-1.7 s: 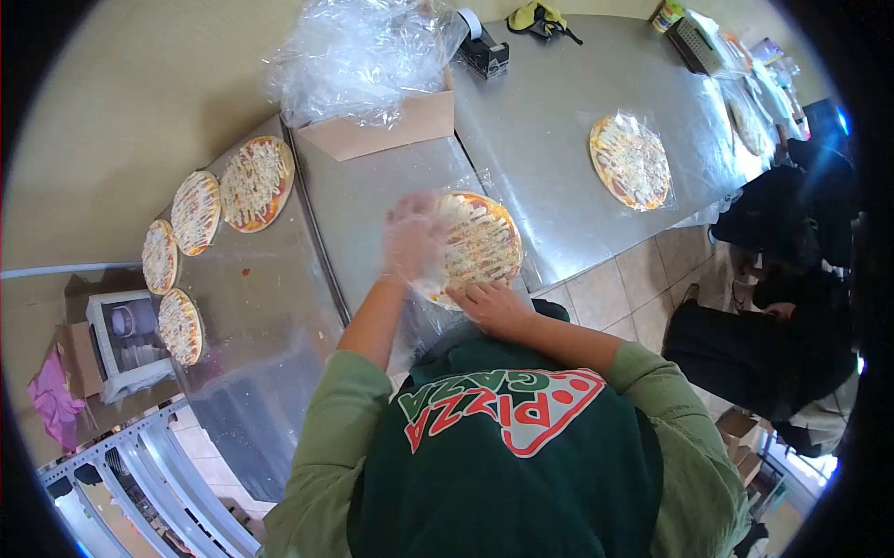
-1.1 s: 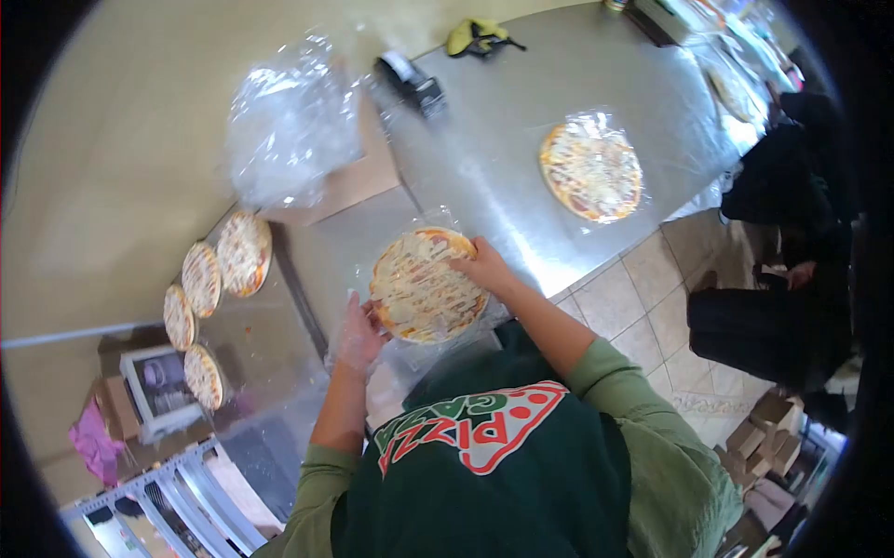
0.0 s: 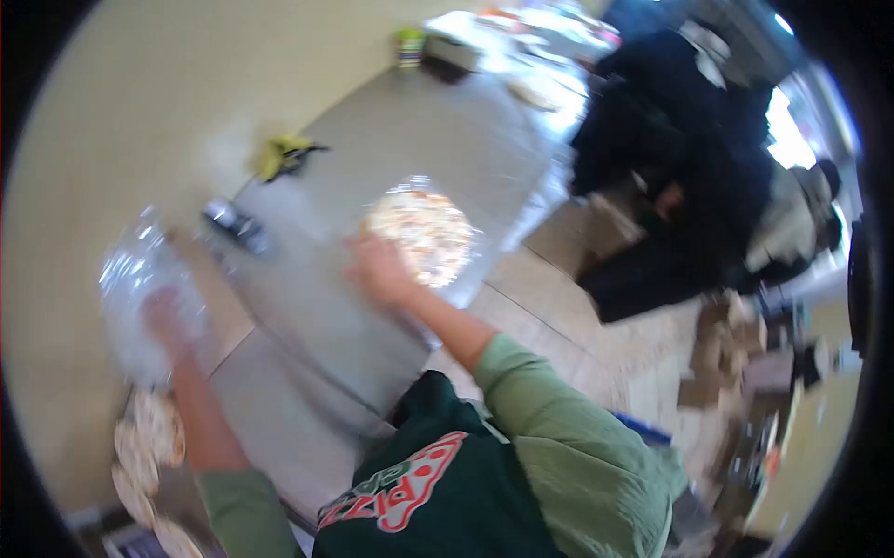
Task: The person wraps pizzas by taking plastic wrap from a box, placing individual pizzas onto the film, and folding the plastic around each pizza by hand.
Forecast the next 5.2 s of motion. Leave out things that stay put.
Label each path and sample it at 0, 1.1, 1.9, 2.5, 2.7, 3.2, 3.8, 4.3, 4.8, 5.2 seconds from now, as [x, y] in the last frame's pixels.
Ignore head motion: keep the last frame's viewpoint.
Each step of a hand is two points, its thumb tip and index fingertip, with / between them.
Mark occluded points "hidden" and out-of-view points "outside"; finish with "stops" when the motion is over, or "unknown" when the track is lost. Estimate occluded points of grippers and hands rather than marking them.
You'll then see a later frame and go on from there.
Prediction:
clear plastic wrap sheet: hidden [218, 511] [209, 498] [223, 495] [233, 501] [249, 461] [314, 427] [325, 403] [319, 411] [315, 427]
left hand: [165, 291]/[159, 285] [201, 523]/[193, 506] outside/[186, 536] [210, 513]/[211, 509] [224, 495]/[234, 493] [235, 481]/[256, 488] [257, 498]/[250, 504] [321, 434]/[279, 412] [346, 433]/[310, 412] [322, 487]/[275, 446]
right hand: [351, 271]/[354, 240] [240, 479]/[210, 423] [189, 346]/[188, 316] [233, 481]/[228, 478] [238, 491]/[236, 489] [271, 428]/[265, 435] [359, 301]/[364, 296] [366, 288]/[368, 259] [317, 380]/[286, 365] [380, 318]/[340, 302]

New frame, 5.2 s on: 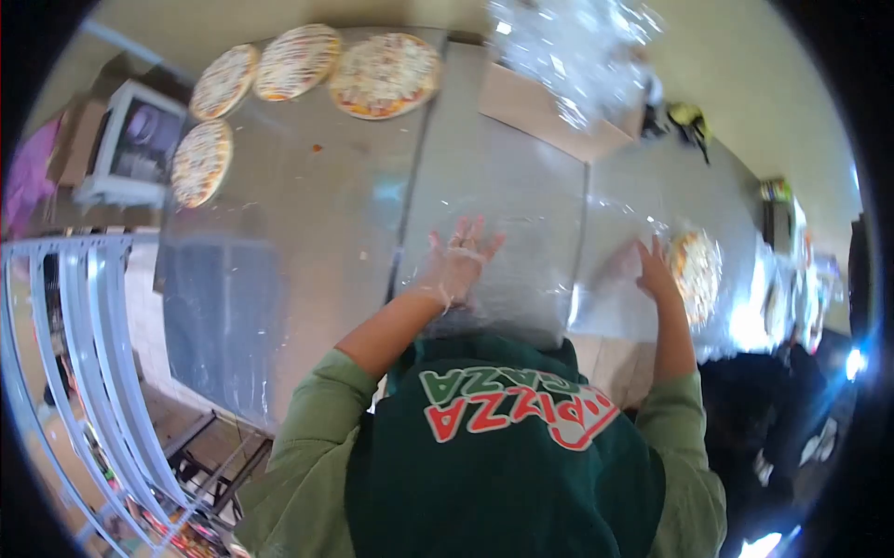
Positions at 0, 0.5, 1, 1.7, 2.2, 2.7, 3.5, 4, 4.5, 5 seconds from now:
cheese pizza with sauce stripes: [203, 163] [203, 163] [227, 170] [542, 227] [583, 223] [578, 225] [520, 252] [539, 253] [541, 254] [514, 253]
clear plastic wrap sheet: [524, 265] [518, 257] [525, 253] [564, 252] [567, 240] [515, 238] [533, 267] [547, 253] [579, 261] [515, 258]
left hand: [476, 308]/[498, 236] [172, 231]/[192, 203] [201, 180]/[210, 154] [504, 197]/[531, 195] [517, 217]/[544, 227] [456, 201]/[442, 200] [529, 241]/[528, 199] [604, 255]/[621, 204] [589, 228]/[612, 200] [507, 221]/[505, 192]
right hand: [642, 282]/[638, 239] [621, 266]/[617, 239] [618, 267]/[618, 238] [627, 257]/[629, 240] [631, 263]/[633, 246] [438, 323]/[427, 305] [573, 287]/[569, 291] [628, 276]/[627, 273] [559, 297]/[554, 280] [507, 320]/[505, 311]

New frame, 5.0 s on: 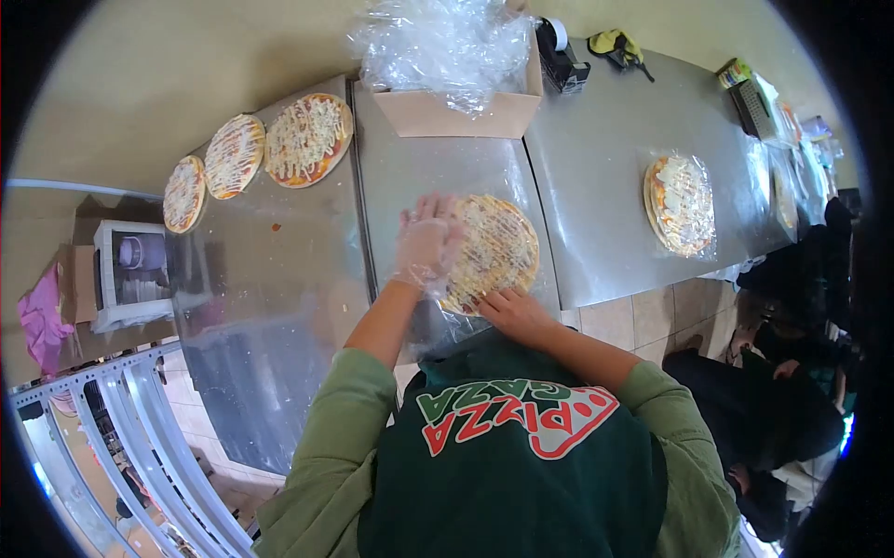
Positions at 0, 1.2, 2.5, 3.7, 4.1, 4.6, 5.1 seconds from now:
cheese pizza with sauce stripes: [481, 254] [680, 206] stops
cardboard box of plastic wrap: [453, 74] [453, 74] [453, 74] [453, 74] [453, 74] [454, 50] outside
clear plastic wrap sheet: [478, 259] [682, 206] stops
clear plastic wrap sheet: hidden hidden [436, 218] [592, 252] [519, 234] [608, 145] [526, 61]
left hand: [458, 228]/[447, 201] [668, 190]/[646, 155] [298, 232]/[318, 229] [575, 289]/[576, 278] [545, 240]/[531, 227] [480, 105]/[473, 89] [452, 61]/[455, 52]
right hand: [493, 320]/[488, 313] [714, 193]/[734, 180] [561, 188]/[550, 165] [609, 167]/[596, 173] [539, 259]/[530, 204] [626, 153]/[630, 144] [529, 79]/[528, 83]

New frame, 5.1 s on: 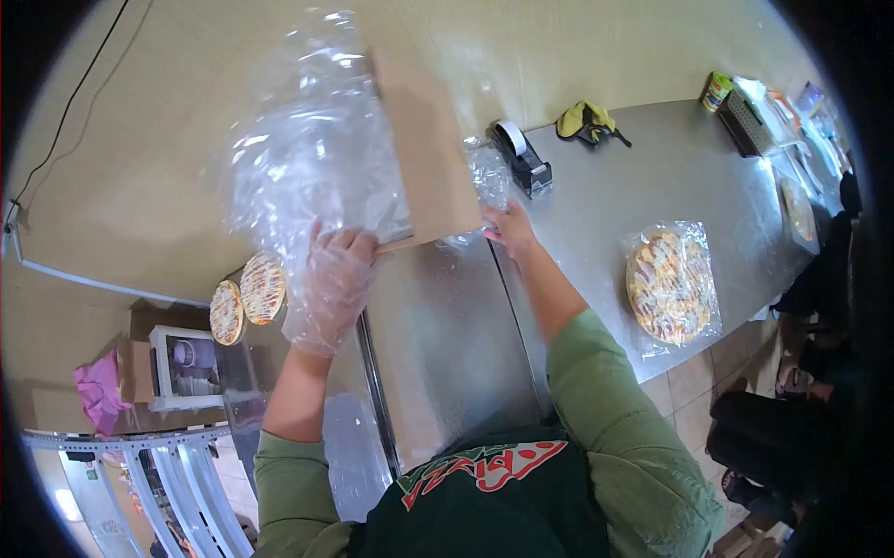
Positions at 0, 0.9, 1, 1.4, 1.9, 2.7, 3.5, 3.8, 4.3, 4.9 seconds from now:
cardboard box of plastic wrap: [363, 160] [433, 188] [433, 188] [433, 188] [433, 193] [437, 213] stops
clear plastic wrap sheet: hidden [391, 175] [368, 168] [318, 183] [198, 283] [406, 398] [385, 404] [387, 403] [454, 404] [490, 383]
left hand: [371, 254]/[371, 245] [384, 170]/[359, 174] [345, 143]/[327, 152] [281, 199]/[294, 194] [154, 333]/[165, 322] [400, 400]/[383, 392] [346, 407]/[358, 408] [357, 399]/[365, 413] [370, 406]/[376, 432] [392, 383]/[361, 369]
right hand: [488, 202]/[493, 201] [548, 232]/[545, 226] [514, 239]/[525, 217] [353, 301]/[325, 274] [407, 230]/[408, 192] [418, 381]/[390, 386] [420, 388]/[416, 386] [433, 375]/[429, 382] [529, 329]/[529, 339] [589, 301]/[595, 298]

